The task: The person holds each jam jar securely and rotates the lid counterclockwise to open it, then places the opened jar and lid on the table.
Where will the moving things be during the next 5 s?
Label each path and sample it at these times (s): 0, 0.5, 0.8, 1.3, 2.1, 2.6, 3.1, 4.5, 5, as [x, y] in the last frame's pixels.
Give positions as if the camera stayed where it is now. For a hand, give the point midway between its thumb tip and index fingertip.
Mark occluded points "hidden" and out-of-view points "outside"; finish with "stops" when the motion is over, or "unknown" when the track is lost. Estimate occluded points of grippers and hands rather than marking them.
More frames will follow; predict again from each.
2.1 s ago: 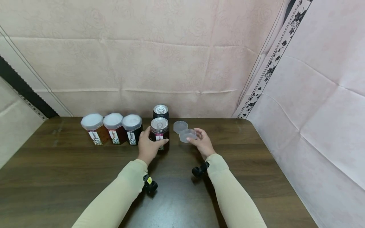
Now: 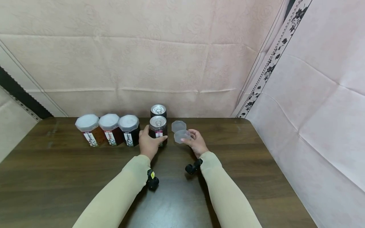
left hand: [158, 131] [158, 130] [158, 130] [158, 130] [157, 130] [157, 130] [156, 130] [154, 140] [149, 143]

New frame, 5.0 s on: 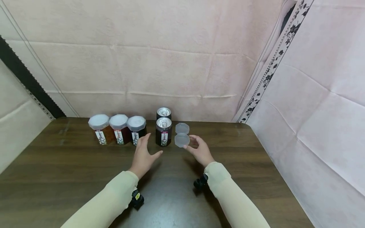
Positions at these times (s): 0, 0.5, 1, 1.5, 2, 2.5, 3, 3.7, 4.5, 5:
left hand: [154, 142] [146, 143] [138, 142] [131, 142] [120, 142] [108, 141] [104, 140] [98, 137] [97, 134] [99, 131]
right hand: [185, 141] [183, 143] [179, 143] [174, 145] [169, 146] [166, 147] [161, 146] [157, 146] [153, 146] [151, 146]

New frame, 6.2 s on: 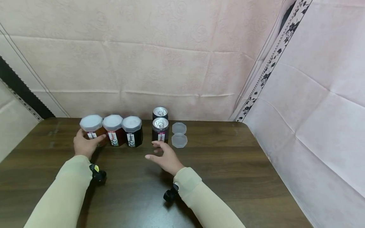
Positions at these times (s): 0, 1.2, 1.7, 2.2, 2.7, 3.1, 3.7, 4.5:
amber jam jar: [95, 133] [93, 135] [89, 137] [93, 140] [100, 146] [110, 150] [123, 154] [136, 156]
clear octagonal plastic lid: [91, 122] [88, 124] [85, 126] [89, 129] [98, 134] [109, 139] [125, 143] [141, 147]
left hand: [94, 131] [90, 131] [87, 133] [92, 135] [100, 141] [110, 145] [123, 150] [135, 152]

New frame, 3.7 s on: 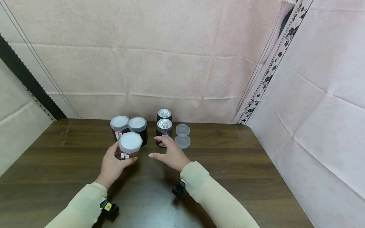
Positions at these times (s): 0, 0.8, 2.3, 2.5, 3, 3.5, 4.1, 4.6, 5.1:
amber jam jar: [129, 152] [141, 154] [150, 154] [151, 155] [154, 154] [155, 155] [158, 157] [160, 157] [162, 163]
clear octagonal plastic lid: [131, 142] [146, 145] [159, 147] [160, 148] [162, 147] [162, 146] [165, 147] [167, 147] [168, 151]
left hand: [129, 149] [140, 151] [152, 154] [153, 154] [155, 154] [157, 154] [160, 155] [162, 156] [164, 159]
right hand: [151, 146] [152, 146] [154, 144] [155, 144] [157, 143] [156, 142] [158, 143] [161, 145] [161, 152]

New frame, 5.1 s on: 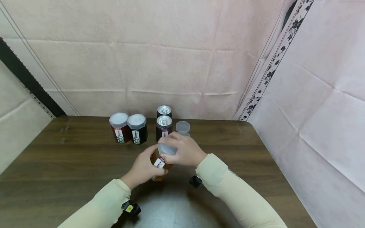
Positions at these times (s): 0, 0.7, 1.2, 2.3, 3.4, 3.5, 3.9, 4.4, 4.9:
clear octagonal plastic lid: [168, 149] [170, 150] [171, 152] [174, 154] [181, 151] [182, 150] [183, 150] [185, 151] [187, 150]
right hand: [160, 150] [162, 152] [163, 154] [166, 156] [174, 151] [175, 150] [176, 149] [179, 148] [181, 147]

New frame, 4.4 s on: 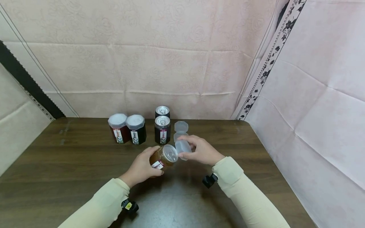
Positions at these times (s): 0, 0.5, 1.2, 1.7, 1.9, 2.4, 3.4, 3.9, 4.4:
amber jam jar: [163, 158] [162, 156] [160, 153] [160, 150] [160, 150] [160, 148] [158, 146] stops
clear octagonal plastic lid: [183, 149] [185, 149] [187, 148] [189, 147] stops
left hand: [161, 159] [160, 156] [159, 152] [158, 149] [158, 149] [158, 148] [156, 145] stops
right hand: [177, 147] [179, 146] [181, 148] [183, 146] [184, 146] [185, 145] [185, 144] stops

